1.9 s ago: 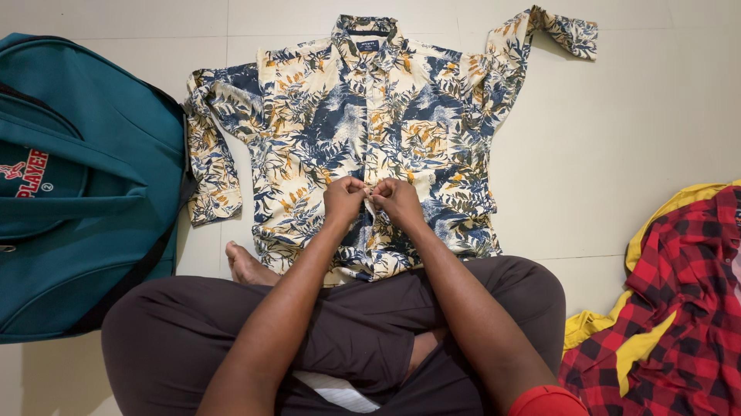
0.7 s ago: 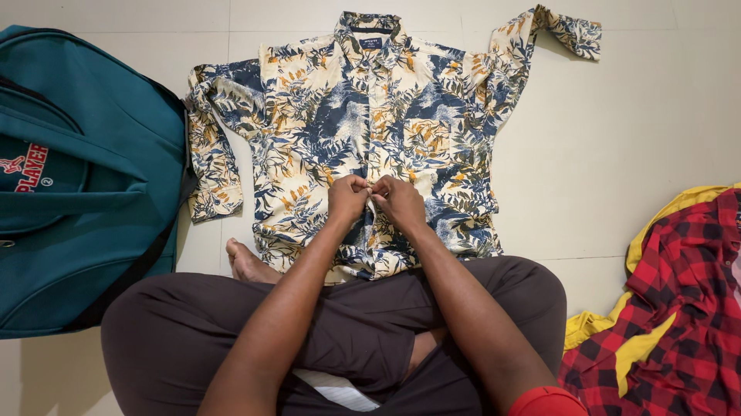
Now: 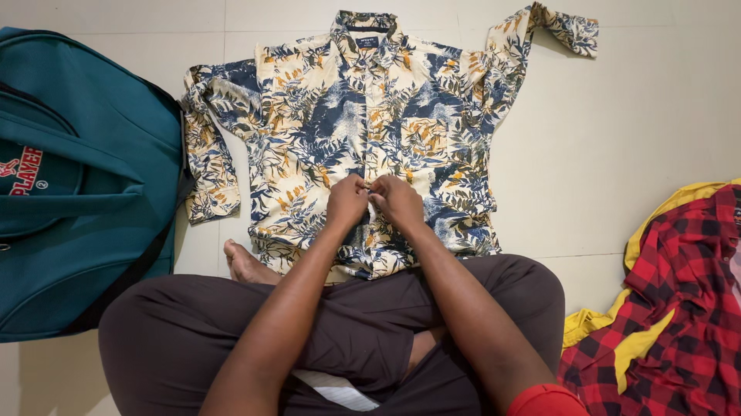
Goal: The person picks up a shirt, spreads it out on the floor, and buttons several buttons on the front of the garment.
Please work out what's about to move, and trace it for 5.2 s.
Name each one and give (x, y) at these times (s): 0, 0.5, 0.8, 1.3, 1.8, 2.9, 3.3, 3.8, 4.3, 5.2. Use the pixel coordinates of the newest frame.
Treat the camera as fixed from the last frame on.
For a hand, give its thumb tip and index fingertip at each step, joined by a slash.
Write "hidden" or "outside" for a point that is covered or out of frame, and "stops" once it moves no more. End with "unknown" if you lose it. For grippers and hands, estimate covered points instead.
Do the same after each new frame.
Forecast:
leaf-print button-up shirt: (369, 144) (367, 148) (364, 167) (366, 174) (368, 172) (369, 164) stops
left hand: (365, 191)/(362, 187) (354, 185)/(330, 160) (353, 225)/(304, 178) (353, 217)/(320, 185) (362, 220)/(337, 182) (364, 200)/(356, 191) (365, 196)/(359, 194) (366, 192)/(363, 191) (368, 189)/(361, 186) (365, 183)/(362, 193)
right hand: (370, 197)/(374, 190) (414, 177)/(425, 162) (417, 218)/(455, 165) (416, 197)/(438, 177) (385, 225)/(407, 171) (371, 194)/(370, 189) (378, 196)/(378, 194) (377, 190)/(376, 193) (373, 193)/(373, 194) (369, 190)/(373, 194)

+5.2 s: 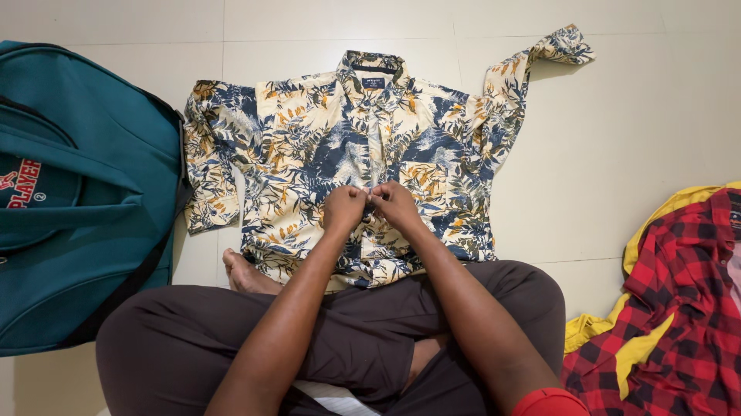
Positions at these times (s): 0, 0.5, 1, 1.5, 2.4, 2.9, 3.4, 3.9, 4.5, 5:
right hand: (369, 196)/(373, 200) (371, 201)/(371, 204) (379, 201)/(374, 197) (382, 202)/(380, 187) (382, 205)/(388, 186) (376, 199)/(379, 198) stops

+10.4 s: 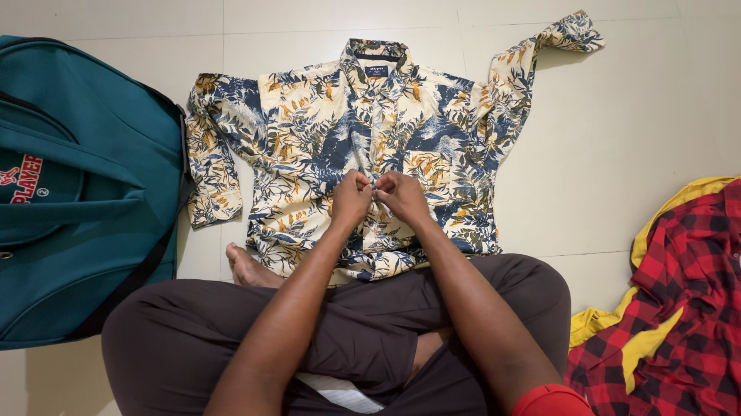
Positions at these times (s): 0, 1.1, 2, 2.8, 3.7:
leaf-print button-up shirt: (373, 161) (370, 174) (369, 188) stops
left hand: (370, 185)/(366, 182) (358, 236)/(314, 193) (358, 213)/(323, 177) (371, 195)/(368, 192) (370, 202)/(361, 196)
right hand: (377, 194)/(378, 187) (399, 237)/(422, 180) (398, 205)/(421, 174) (395, 190)/(388, 182) (390, 188)/(388, 184)

